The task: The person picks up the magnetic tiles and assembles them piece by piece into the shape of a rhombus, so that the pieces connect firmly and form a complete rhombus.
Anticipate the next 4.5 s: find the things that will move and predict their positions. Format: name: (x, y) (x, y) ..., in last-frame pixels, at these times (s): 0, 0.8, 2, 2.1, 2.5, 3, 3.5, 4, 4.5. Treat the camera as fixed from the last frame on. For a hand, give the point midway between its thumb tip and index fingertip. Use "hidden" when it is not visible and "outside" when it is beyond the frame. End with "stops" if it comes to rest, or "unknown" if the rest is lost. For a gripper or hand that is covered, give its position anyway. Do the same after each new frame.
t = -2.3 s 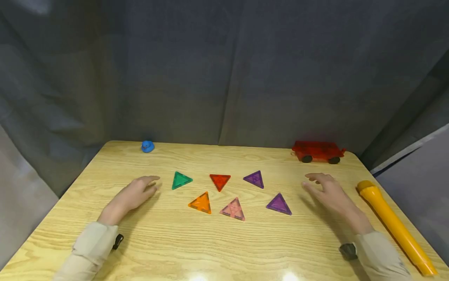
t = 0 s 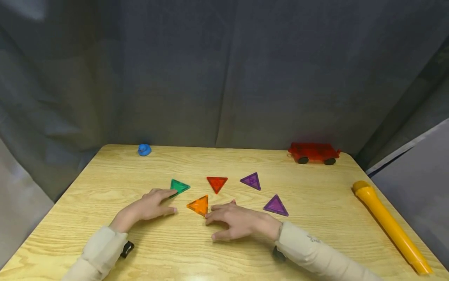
green triangular magnetic tile: (179, 187) (179, 202) (179, 203) (178, 203) (180, 201) (183, 199) (187, 202) (187, 202) (184, 203)
left hand: (185, 197) (186, 200) (186, 201) (186, 201) (186, 200) (191, 197) (196, 200) stops
right hand: (216, 228) (217, 213) (213, 209) (213, 208) (214, 209) (215, 206) (213, 205) (212, 205) (208, 207)

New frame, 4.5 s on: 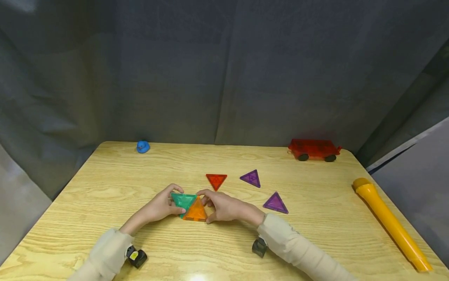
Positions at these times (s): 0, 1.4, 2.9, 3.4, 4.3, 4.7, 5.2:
green triangular magnetic tile: (183, 201) (183, 217) (179, 216) stops
orange triangular magnetic tile: (196, 212) (192, 232) (190, 228) stops
red triangular magnetic tile: (216, 180) (216, 180) (212, 184) (206, 191) (202, 197) stops
left hand: (193, 199) (195, 217) stops
right hand: (208, 206) (207, 214) (219, 198) (215, 206) (212, 202) (213, 194) (212, 194)

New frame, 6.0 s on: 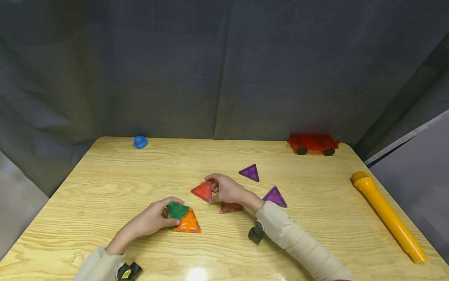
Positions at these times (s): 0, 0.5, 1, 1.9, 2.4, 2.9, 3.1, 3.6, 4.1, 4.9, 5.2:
green triangular magnetic tile: (178, 212) (178, 211) (178, 210) (181, 208) (183, 207) (184, 208) (184, 208) (185, 209) (180, 204) (171, 191) (170, 190)
orange triangular magnetic tile: (189, 223) (189, 223) (190, 221) (193, 217) (193, 215) (192, 215) (193, 216) (194, 214) (190, 208) (180, 195) (179, 194)
red triangular magnetic tile: (203, 190) (203, 191) (204, 196) (202, 204) (198, 204) (196, 205) (196, 205) (196, 205) (192, 200) (182, 187) (181, 186)
left hand: (191, 210) (191, 210) (191, 209) (194, 205) (195, 202) (198, 205) (198, 205) (199, 206) (193, 200) (184, 188) (183, 186)
right hand: (214, 189) (214, 189) (215, 189) (212, 199) (205, 202) (201, 205) (201, 205) (203, 202) (215, 201) (242, 207) (244, 210)

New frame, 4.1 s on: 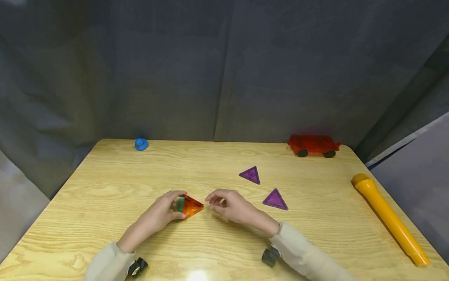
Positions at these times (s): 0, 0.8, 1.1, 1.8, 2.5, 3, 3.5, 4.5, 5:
green triangular magnetic tile: (181, 206) (172, 193) stops
orange triangular magnetic tile: (190, 210) (181, 197) stops
red triangular magnetic tile: (193, 202) (182, 189) stops
pink triangular magnetic tile: (230, 206) (230, 206) (232, 206) (227, 209) (220, 221) stops
purple triangular magnetic tile: (275, 200) (275, 200) (275, 200) (275, 200) (275, 200) (275, 200) (274, 199) (269, 204) (261, 211)
left hand: (194, 201) (184, 190) (183, 188) (193, 185) (223, 209) (227, 215) (230, 217) stops
right hand: (215, 203) (243, 209) (244, 212) (238, 220) (235, 234) (245, 218) (279, 198) (276, 205) (269, 210)

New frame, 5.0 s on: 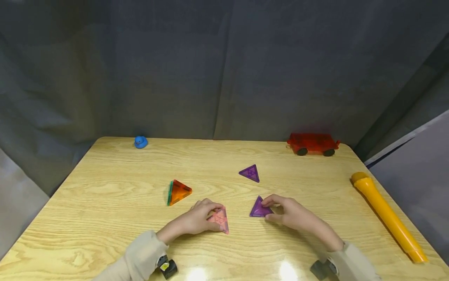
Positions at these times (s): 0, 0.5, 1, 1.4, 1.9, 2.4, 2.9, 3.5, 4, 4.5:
pink triangular magnetic tile: (221, 219) (221, 219) (221, 216) (225, 213) (227, 213) (227, 213) (226, 211) (223, 210) stops
purple triangular magnetic tile: (260, 208) (260, 207) (258, 207) (250, 211) (245, 213) (242, 213) (241, 212) (238, 212) stops
left hand: (230, 214) (230, 214) (231, 212) (236, 209) (238, 208) (238, 209) (235, 207) stops
right hand: (269, 208) (265, 202) (262, 203) (255, 205) (250, 209) (247, 210) (248, 208) (247, 208) (244, 210) (251, 191)

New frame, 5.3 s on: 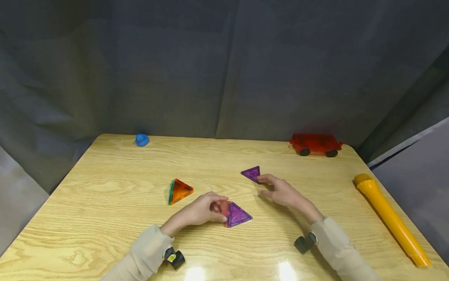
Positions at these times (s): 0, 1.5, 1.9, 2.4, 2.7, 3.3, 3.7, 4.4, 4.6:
dark purple patterned triangular magnetic tile: (253, 174) (253, 193) (253, 192) (253, 192) (252, 194) (247, 199) (246, 198) (243, 200) (243, 201)
right hand: (263, 183) (264, 188) (262, 190) (263, 189) (261, 192) (257, 197) (255, 197) (249, 198) (247, 199)

